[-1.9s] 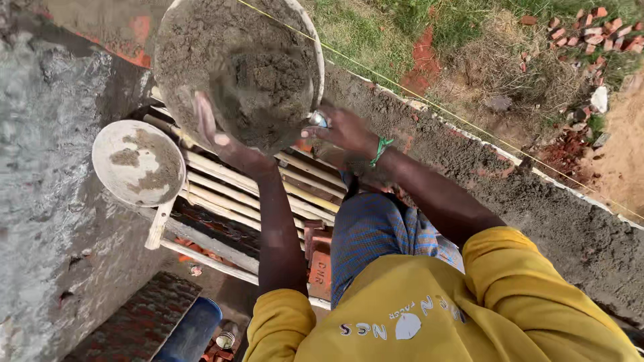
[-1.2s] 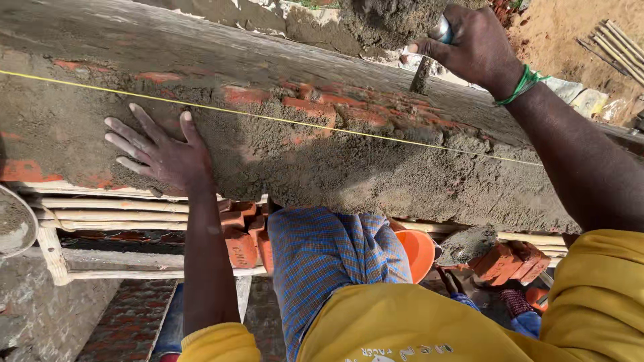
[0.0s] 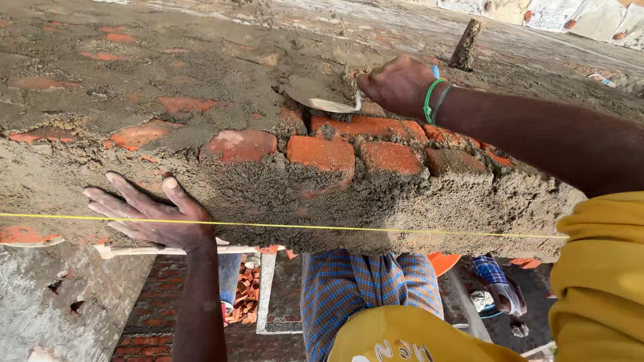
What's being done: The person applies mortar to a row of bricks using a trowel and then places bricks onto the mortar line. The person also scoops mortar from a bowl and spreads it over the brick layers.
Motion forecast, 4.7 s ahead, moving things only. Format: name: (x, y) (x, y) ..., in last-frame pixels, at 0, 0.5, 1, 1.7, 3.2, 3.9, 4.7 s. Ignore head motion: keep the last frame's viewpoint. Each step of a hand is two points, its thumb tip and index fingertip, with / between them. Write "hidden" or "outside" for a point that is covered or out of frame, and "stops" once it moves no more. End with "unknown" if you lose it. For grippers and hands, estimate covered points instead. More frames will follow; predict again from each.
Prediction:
steel trowel with blue handle: (337, 99) (367, 122) (300, 82) (335, 101) outside outside outside
left hand: (165, 186)/(107, 179) (166, 186)/(107, 179) (167, 182)/(108, 179) (172, 181)/(115, 178) (176, 172)/(129, 150) outside outside
right hand: (382, 86)/(379, 81) (423, 96)/(428, 94) (338, 67)/(340, 62) (372, 89)/(375, 81) outside outside (1, 312)/outside

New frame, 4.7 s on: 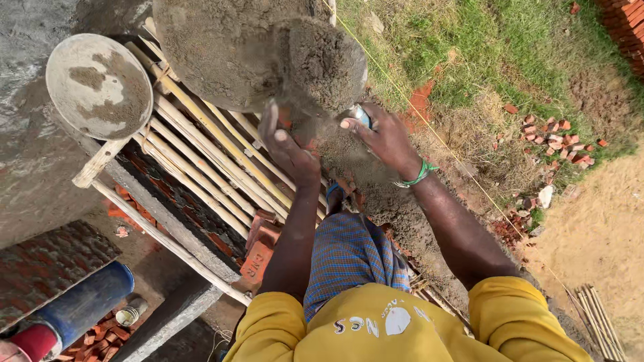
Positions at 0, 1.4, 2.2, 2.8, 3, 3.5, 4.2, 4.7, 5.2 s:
steel trowel with blue handle: (330, 78) (481, 199) (457, 208) (462, 211) (465, 218) (508, 169) (316, 57) outside (275, 53)
left hand: (286, 132)/(282, 105) (376, 158)/(358, 140) (378, 161)/(358, 144) (398, 157)/(385, 136) (401, 157)/(384, 137) (401, 157)/(386, 135) (381, 165)/(375, 142) (224, 37)/(201, 29) (217, 41)/(213, 28)
right hand: (350, 125)/(359, 108) (499, 217)/(505, 216) (482, 224)/(486, 221) (490, 217)/(490, 214) (493, 224)/(495, 221) (532, 197)/(546, 191) (345, 93)/(350, 81) (334, 8)/outside (291, 88)/(302, 75)

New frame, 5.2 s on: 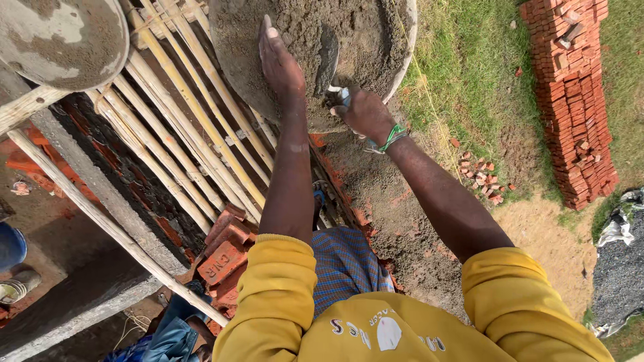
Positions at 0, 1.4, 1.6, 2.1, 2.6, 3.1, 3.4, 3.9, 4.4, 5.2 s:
steel trowel with blue handle: (328, 68) (487, 256) (465, 241) (430, 238) (444, 244) (439, 249) (496, 209) (403, 109) (353, 14) (344, 109)
left hand: (270, 37)/(263, 18) (401, 195)/(386, 174) (410, 199)/(395, 176) (403, 197)/(390, 175) (409, 201)/(400, 180) (409, 200)/(395, 180) (414, 199)/(404, 180) (415, 206)/(407, 184) outside (306, 93)/(295, 48)
right hand: (336, 110)/(348, 98) (493, 273)/(499, 273) (473, 262)/(478, 259) (448, 251)/(451, 252) (461, 257)/(463, 258) (460, 259)/(461, 261) (506, 237)/(520, 233) (424, 156)/(435, 139) (377, 40)/(389, 28) (349, 162)/(361, 135)

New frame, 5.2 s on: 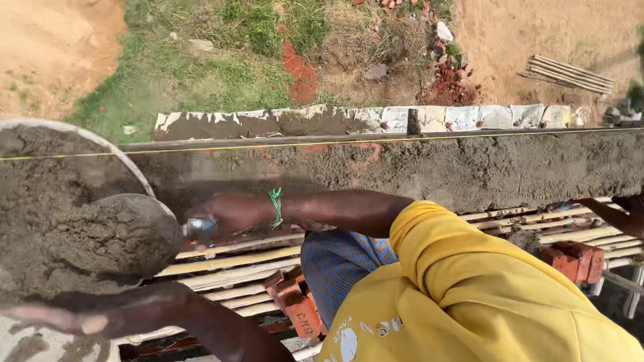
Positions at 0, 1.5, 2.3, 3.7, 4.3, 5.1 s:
steel trowel with blue handle: (141, 233) (370, 134) (374, 134) (332, 135) (347, 126) (387, 139)
left hand: (76, 298)/(33, 284) (289, 171)/(261, 175) (291, 170)/(263, 172) (291, 166)/(263, 172) (292, 167)/(263, 174) (293, 164)/(264, 167)
right hand: (206, 240)/(185, 217) (394, 123)/(396, 120) (396, 124)/(396, 115) (361, 121)/(358, 116) (372, 115)/(372, 112) (420, 110)/(416, 108)

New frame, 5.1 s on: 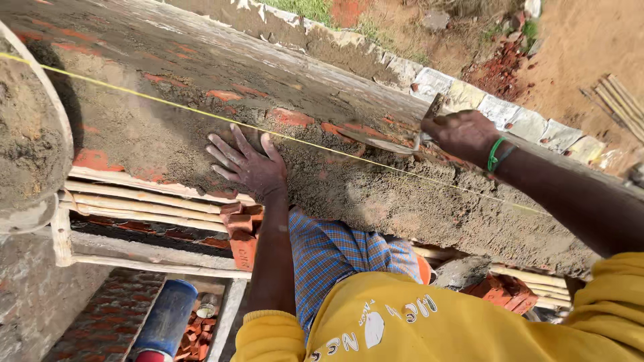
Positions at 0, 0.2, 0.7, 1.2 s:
steel trowel with blue handle: (387, 143) (411, 85) (25, 90) outside
left hand: (267, 129)/(232, 119) (272, 132)/(239, 122) (189, 194)/(177, 176) (73, 192)/(75, 176)
right hand: (440, 128)/(437, 124) (443, 114)/(464, 105) (92, 136)/(104, 114) outside

